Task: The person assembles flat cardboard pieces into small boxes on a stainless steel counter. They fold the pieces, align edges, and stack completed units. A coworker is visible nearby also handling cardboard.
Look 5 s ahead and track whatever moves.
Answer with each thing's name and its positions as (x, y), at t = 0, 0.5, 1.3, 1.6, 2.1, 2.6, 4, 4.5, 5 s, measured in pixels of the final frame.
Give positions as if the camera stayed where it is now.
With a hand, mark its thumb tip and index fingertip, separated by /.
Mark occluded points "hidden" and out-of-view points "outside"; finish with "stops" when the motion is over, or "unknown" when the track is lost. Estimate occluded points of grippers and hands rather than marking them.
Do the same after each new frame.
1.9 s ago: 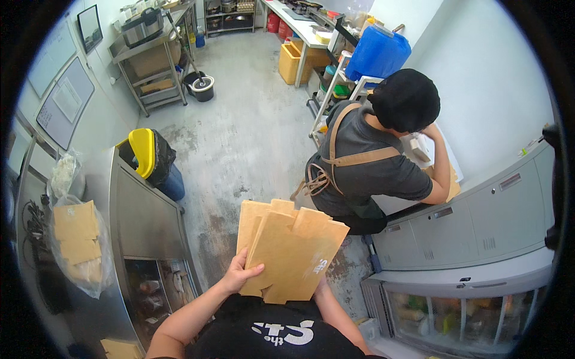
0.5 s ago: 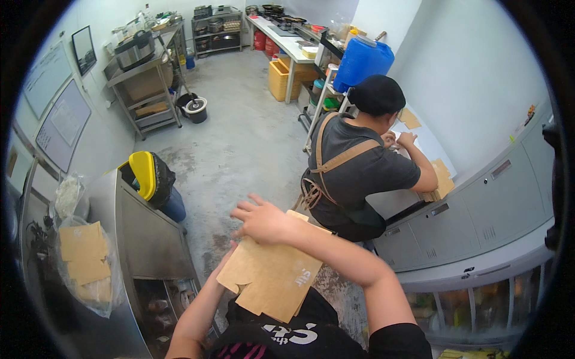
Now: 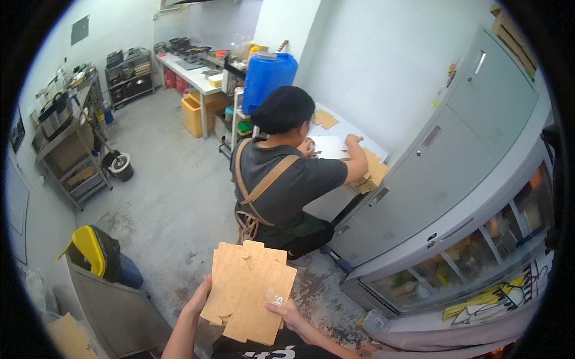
stack of flat brown cardboard box blanks: (250, 292) (344, 232) (362, 164) (364, 155) hidden hidden hidden hidden hidden
small stack of brown cardboard box blanks: hidden hidden hidden hidden hidden hidden (103, 347) (98, 347) (91, 340)
clear plastic bag of cardboard blanks: outside outside outside outside outside outside (92, 352) (88, 344) (89, 345)
left hand: (218, 279)/(222, 272) (313, 236)/(311, 232) (281, 265)/(275, 265) (291, 269)/(278, 271) (232, 342)/(221, 341) outside outside outside outside
right hand: (266, 307)/(266, 294) (361, 239)/(362, 231) (367, 164)/(368, 169) (372, 164)/(387, 166) (212, 289)/(208, 273) (73, 316)/(69, 304) (95, 336)/(87, 323) (89, 337)/(83, 326) (79, 327)/(77, 327)

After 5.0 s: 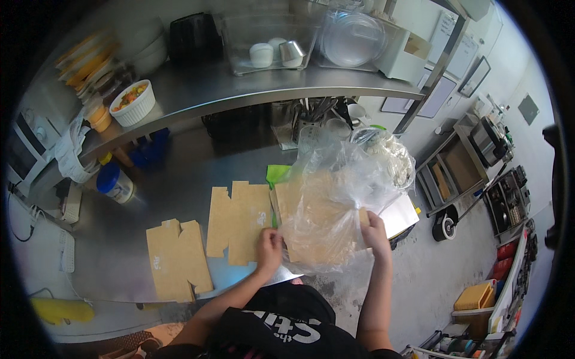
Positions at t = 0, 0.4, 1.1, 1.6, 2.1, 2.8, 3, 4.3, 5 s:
small stack of brown cardboard box blanks: (331, 220) (365, 209) (386, 266) (236, 218) (246, 220) (244, 219) (244, 219) (244, 219) hidden
stack of brown cardboard box blanks: hidden hidden hidden hidden hidden (325, 221) (331, 219) (226, 206) (237, 227)
clear plastic bag of cardboard blanks: (325, 214) (314, 204) (324, 197) (326, 206) (323, 204) (322, 207) (322, 206) (306, 209) (306, 209)
left hand: (279, 241)/(274, 233) (325, 254)/(335, 244) (293, 226)/(314, 192) (204, 233)/(202, 218) (236, 226)/(218, 207) (310, 243)/(294, 218) (308, 243)/(294, 218) (216, 216)/(213, 210) (235, 210)/(224, 208)
right hand: (354, 223)/(352, 214) (384, 206)/(387, 198) (423, 270)/(421, 250) (364, 195)/(365, 192) (333, 231)/(349, 221) (344, 229)/(348, 219) (345, 228)/(346, 217) (267, 169)/(272, 155) (256, 210)/(261, 184)

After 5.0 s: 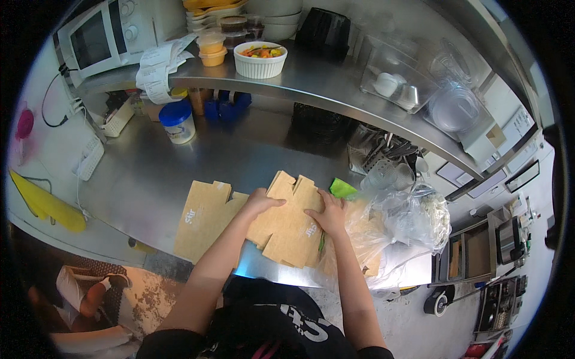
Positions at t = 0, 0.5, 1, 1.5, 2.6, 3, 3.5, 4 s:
stack of brown cardboard box blanks: (287, 219) (296, 184) (299, 226) (276, 244) (265, 234) stops
few flat brown cardboard box blanks: hidden hidden hidden hidden (355, 247) (391, 267) (375, 296) (290, 244)
clear plastic bag of cardboard blanks: (373, 235) (373, 235) (373, 235) (373, 235) (364, 231) (352, 232) (369, 234) (369, 234)
left hand: (287, 203)/(273, 196) (273, 190)/(265, 170) (273, 237)/(255, 215) (202, 230)/(187, 215) (336, 282)/(348, 249) (323, 278)/(337, 248) (346, 255)/(356, 225) (261, 237)/(256, 230)
right hand: (305, 212)/(320, 190) (315, 204)/(338, 181) (300, 247)/(321, 233) (288, 257)/(312, 245) (369, 263)/(374, 259) (424, 277)/(425, 269) (419, 292)/(416, 278) (335, 245)/(323, 227)

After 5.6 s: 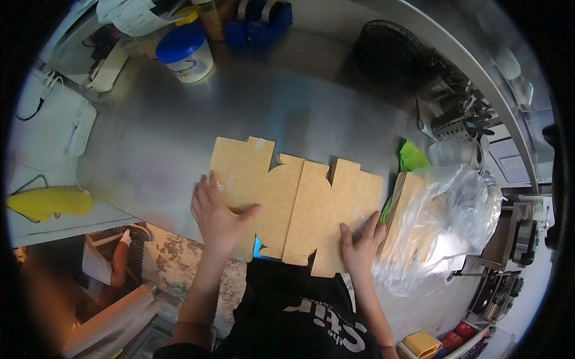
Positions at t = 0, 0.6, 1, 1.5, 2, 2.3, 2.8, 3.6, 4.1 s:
few flat brown cardboard box blanks: (331, 218) (342, 215) (349, 214) (422, 208) (431, 223) stops
left hand: (255, 205)/(214, 175) (318, 221)/(296, 196) (323, 224)/(308, 198) (369, 249)/(371, 215) (293, 222)/(291, 198) (297, 226)/(295, 198) (259, 210)/(222, 161) (290, 237)/(291, 210) (287, 238)/(282, 219)
right hand: (342, 228)/(380, 214) (345, 228)/(382, 212) (345, 228)/(381, 210) (425, 253)/(440, 236) (374, 237)/(392, 216) (307, 237)/(310, 210) (300, 245)/(303, 218) (295, 243)/(299, 214) (296, 241)/(296, 225)

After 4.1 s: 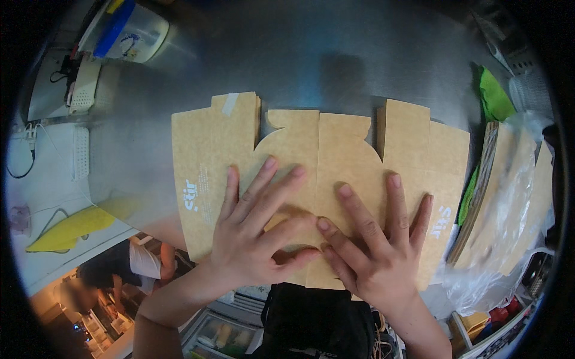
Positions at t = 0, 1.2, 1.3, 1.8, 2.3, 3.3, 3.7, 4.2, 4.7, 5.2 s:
left hand: (313, 248)/(301, 219) (321, 246)/(314, 193) (322, 246)/(315, 194) (321, 245)/(308, 196) (317, 239)/(306, 195) (325, 250)/(315, 189) (269, 256)/(245, 192) (280, 256)/(273, 198) (286, 256)/(287, 208) (284, 252)/(305, 214)
right hand: (328, 251)/(327, 226) (339, 242)/(326, 198) (339, 243)/(327, 198) (331, 245)/(325, 196) (425, 223)/(450, 206) (342, 226)/(363, 185) (353, 236)/(369, 189) (352, 240)/(347, 206) (352, 237)/(342, 202) (330, 256)/(335, 207)

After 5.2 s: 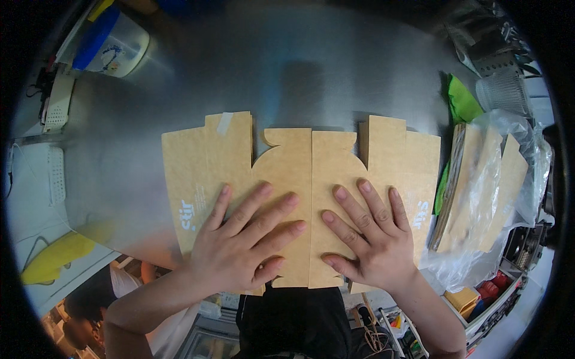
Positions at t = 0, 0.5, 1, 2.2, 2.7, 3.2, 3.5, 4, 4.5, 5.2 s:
stack of brown cardboard box blanks: (372, 203) (372, 203) (372, 203) (372, 203) (372, 203) (372, 203) (372, 203) (372, 203) (378, 217) outside
left hand: (282, 259)/(297, 223) (291, 262)/(307, 227) (293, 253)/(303, 219) (311, 262)/(317, 223) (310, 263)/(319, 217) (314, 260)/(314, 214) (322, 245)/(308, 195) (311, 243)/(303, 182) (286, 208)/(280, 158) (432, 279)/(472, 288)
right hand: (325, 258)/(324, 212) (325, 257)/(325, 214) (316, 265)/(312, 230) (362, 182)/(371, 144) (355, 166)/(359, 129) (337, 167)/(344, 128) (324, 177)/(337, 127) (400, 191)/(438, 170) (387, 211)/(393, 190) outside

